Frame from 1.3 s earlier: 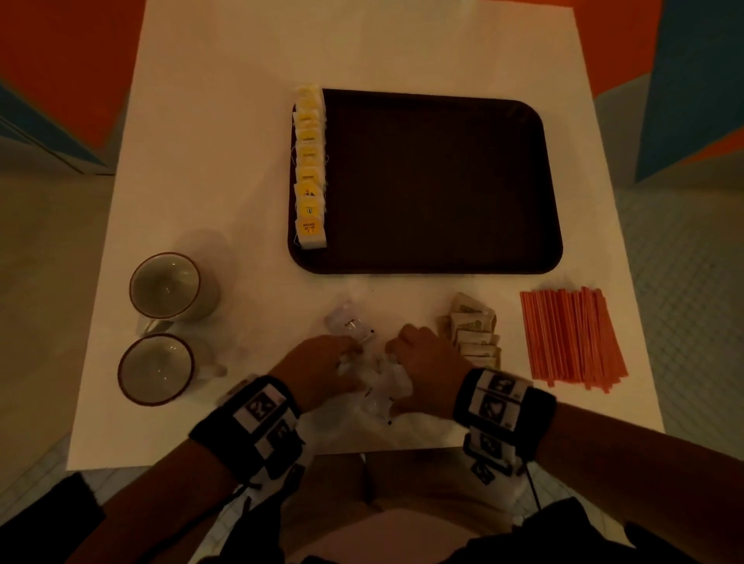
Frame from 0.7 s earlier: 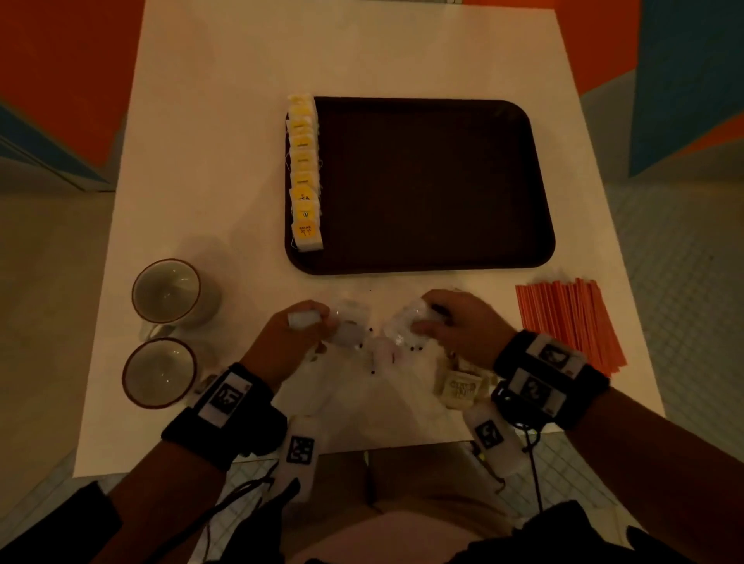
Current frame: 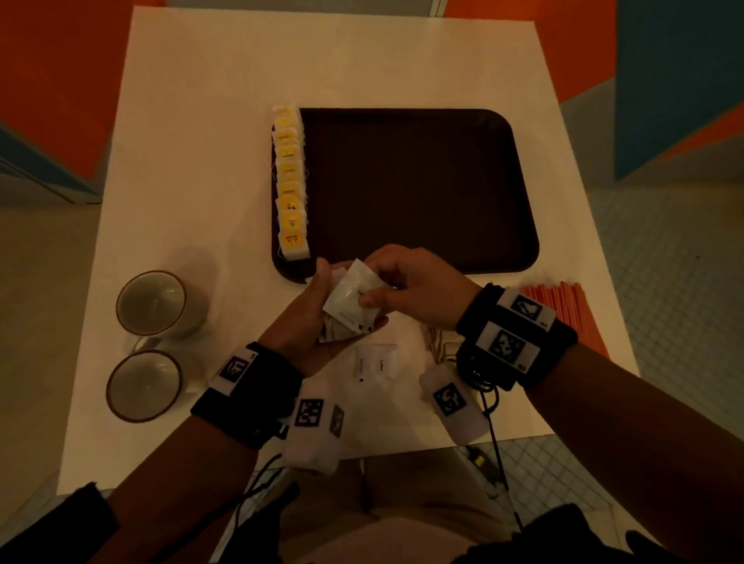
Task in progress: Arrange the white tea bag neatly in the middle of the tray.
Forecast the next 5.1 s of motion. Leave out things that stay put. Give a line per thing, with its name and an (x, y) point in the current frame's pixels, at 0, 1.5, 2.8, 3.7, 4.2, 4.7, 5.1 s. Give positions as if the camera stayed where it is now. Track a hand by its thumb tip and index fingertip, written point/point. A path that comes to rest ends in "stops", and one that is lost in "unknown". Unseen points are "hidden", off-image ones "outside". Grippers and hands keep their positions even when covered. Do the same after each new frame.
stack of white tea bags: (349, 302) (337, 269) (348, 121) (355, 138) (352, 136) (346, 140) (342, 142)
left hand: (332, 256)/(374, 267) (367, 288)/(373, 251) (344, 121)/(341, 132) (331, 130)/(338, 136) (334, 137)/(345, 146) (329, 139)/(340, 150) (329, 142)/(337, 143)
right hand: (360, 295)/(353, 282) (339, 291)/(350, 226) (351, 111)/(358, 100) (363, 130)/(366, 124) (362, 137)/(366, 125) (360, 145)/(362, 141) (355, 153)/(353, 144)

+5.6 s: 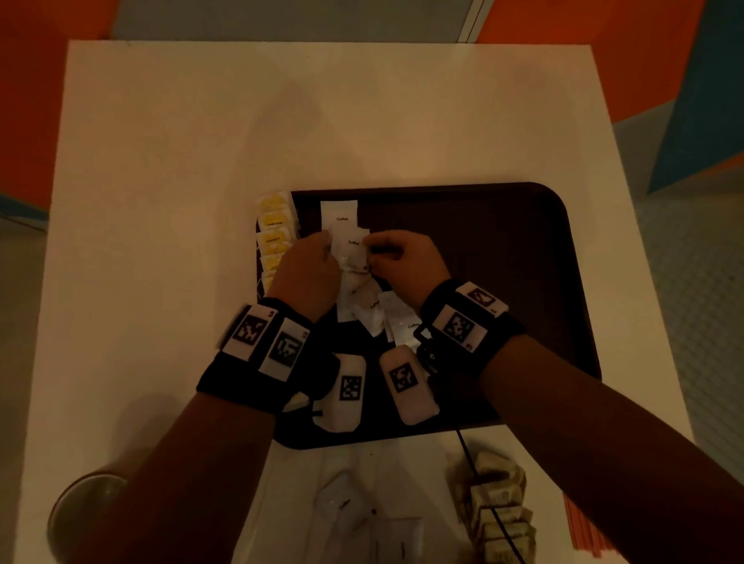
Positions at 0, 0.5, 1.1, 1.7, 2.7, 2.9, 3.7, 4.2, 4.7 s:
stack of white tea bags: (349, 247) (353, 251) (350, 249) (347, 236) (351, 290) (351, 286) (348, 260) stops
left hand: (329, 250)/(337, 243) (329, 269)/(336, 249) (334, 252)/(340, 230) (333, 233)/(327, 204) (342, 301)/(334, 261) (337, 296)/(331, 259) (331, 296)/(337, 261) (325, 293)/(332, 264) (369, 356)/(365, 329)
right hand: (374, 255)/(365, 239) (380, 280)/(367, 259) (375, 270)/(366, 250) (374, 259)/(364, 233) (363, 312)/(368, 267) (359, 303)/(364, 265) (368, 304)/(372, 265) (420, 355)/(408, 303) (418, 338)/(418, 310)

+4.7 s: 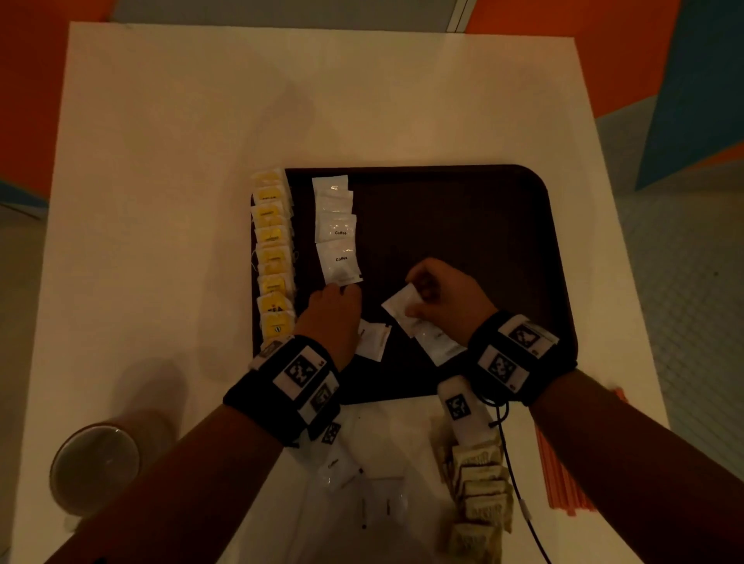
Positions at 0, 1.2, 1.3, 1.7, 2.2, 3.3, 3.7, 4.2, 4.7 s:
stack of white tea bags: (336, 230) (336, 230) (336, 230) (336, 230) (336, 230) (341, 250) stops
white tea bag: (371, 340) (340, 280) (340, 280) (340, 280) (340, 280) (344, 274) (341, 269) stops
white tea bag: (403, 307) (370, 291) (356, 293) (346, 311) (346, 312) (347, 296) stops
white tea bag: (439, 343) (439, 343) (439, 343) (439, 343) (393, 325) (352, 326) stops
left hand: (358, 327)/(355, 302) (344, 248)/(362, 245) (341, 240)/(362, 234) (326, 278)/(325, 259) (328, 309)/(327, 274) (327, 291)/(326, 261) (325, 249)/(326, 219) (322, 232)/(314, 200) (324, 234)/(325, 199)
right hand: (405, 309)/(404, 283) (369, 275)/(371, 272) (353, 280)/(358, 274) (418, 324)/(416, 300) (393, 333)/(392, 319) (360, 298)/(360, 263) (351, 272)/(344, 237) (351, 264)/(346, 227) (352, 253)/(344, 213)

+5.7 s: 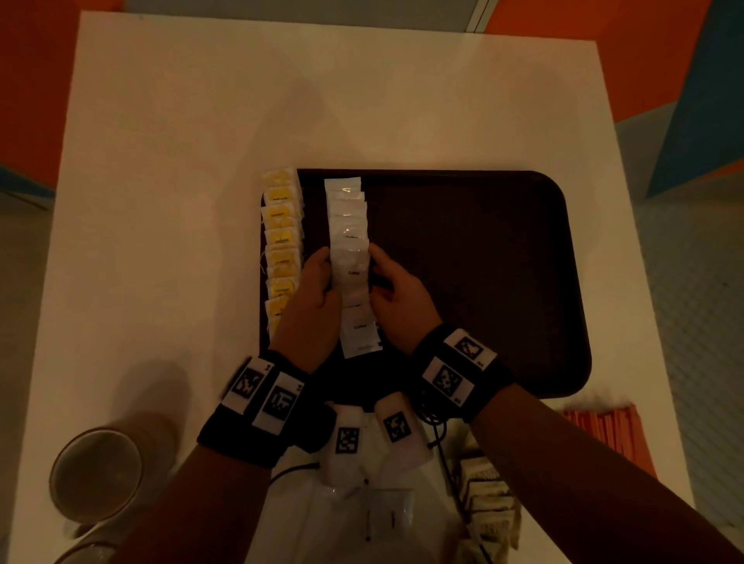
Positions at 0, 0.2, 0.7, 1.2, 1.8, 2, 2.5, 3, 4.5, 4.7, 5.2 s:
white tea bag: (341, 490) hidden hidden hidden hidden hidden hidden hidden (348, 448) (358, 379) (351, 384)
white tea bag: (389, 513) (389, 513) (389, 513) (389, 513) (389, 513) (389, 513) hidden hidden (379, 514) (382, 506) (373, 389)
white tea bag: (359, 333) (359, 333) (358, 328) (357, 328) (356, 329) (358, 328) (357, 330) (357, 328) (353, 352) hidden hidden
left hand: (337, 287)/(341, 243) (332, 289)/(327, 246) (340, 319)/(334, 277) (333, 297)/(324, 258) (330, 287)/(320, 248) (335, 294)/(323, 257) (336, 335)/(328, 288) (337, 320)/(324, 267) (338, 409)/(335, 403) (352, 346)/(346, 338) (337, 346)/(335, 325)
right hand: (368, 290)/(362, 240) (373, 290)/(372, 244) (377, 332)/(377, 289) (375, 315)/(373, 277) (369, 304)/(371, 266) (376, 317)/(376, 279) (381, 332)/(376, 293) (383, 327)/(373, 285) (382, 534)/(374, 482) (381, 526)/(379, 477) (370, 390)/(374, 357)

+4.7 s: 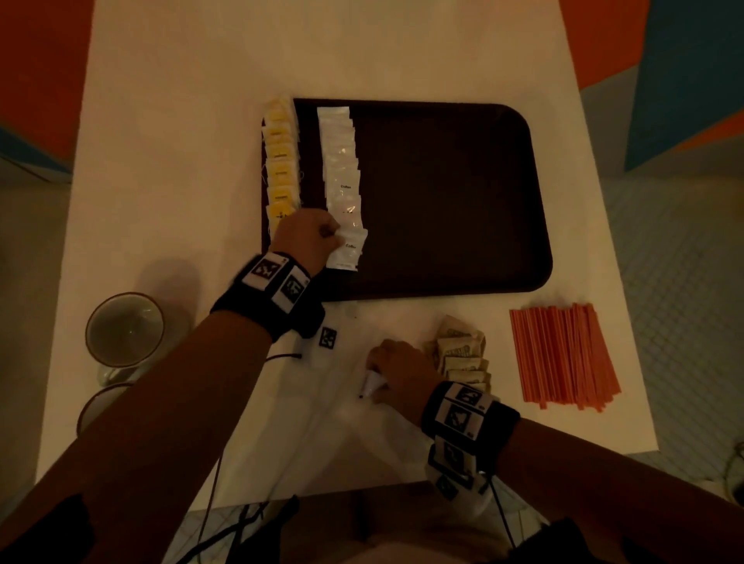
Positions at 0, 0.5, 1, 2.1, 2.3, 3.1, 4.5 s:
white tea bag: (348, 249) (342, 255) (344, 228) stops
white tea bag: (372, 384) (362, 271) (341, 264) (364, 244) (358, 257) (357, 261) (344, 264)
left hand: (343, 236)/(338, 234) (330, 236)/(328, 221) (326, 261)/(327, 250) (340, 244)/(338, 241) (346, 242)/(348, 239) (323, 253)/(331, 238) (315, 256)/(328, 234)
right hand: (371, 397)/(369, 363) (359, 273)/(363, 249) (354, 269)/(356, 239) (361, 253)/(351, 241) (357, 259)/(362, 255) (369, 251)/(366, 250) (362, 268)/(363, 242)

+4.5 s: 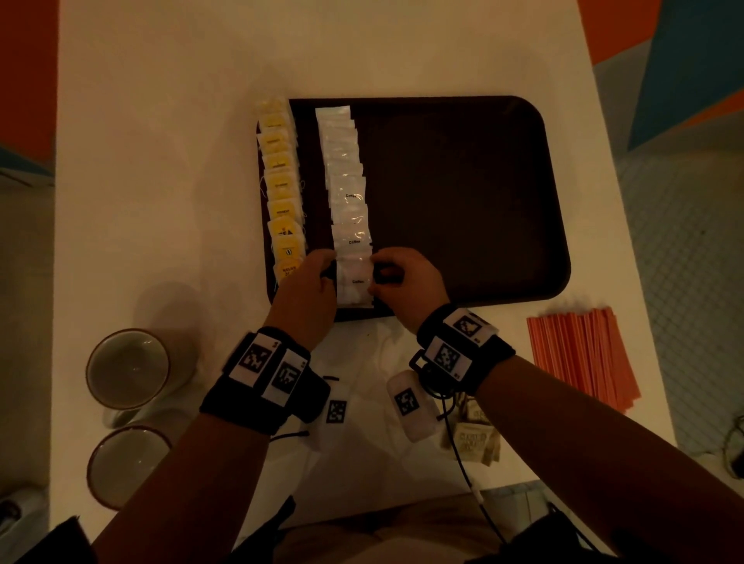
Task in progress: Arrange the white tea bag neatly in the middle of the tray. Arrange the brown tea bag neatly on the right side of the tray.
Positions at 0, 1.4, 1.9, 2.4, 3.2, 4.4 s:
stack of brown tea bags: (472, 414) (472, 414) (472, 414) (489, 405) (534, 369) (459, 414)
left hand: (322, 276)/(334, 250) (328, 284)/(339, 261) (358, 378)/(375, 366) (446, 389)/(438, 368) (424, 304)/(473, 301) (384, 281)/(474, 320)
right hand: (371, 284)/(371, 255) (380, 284)/(369, 258) (490, 353)/(478, 325) (466, 403)/(456, 327) (472, 326)/(481, 278) (418, 341)/(399, 312)

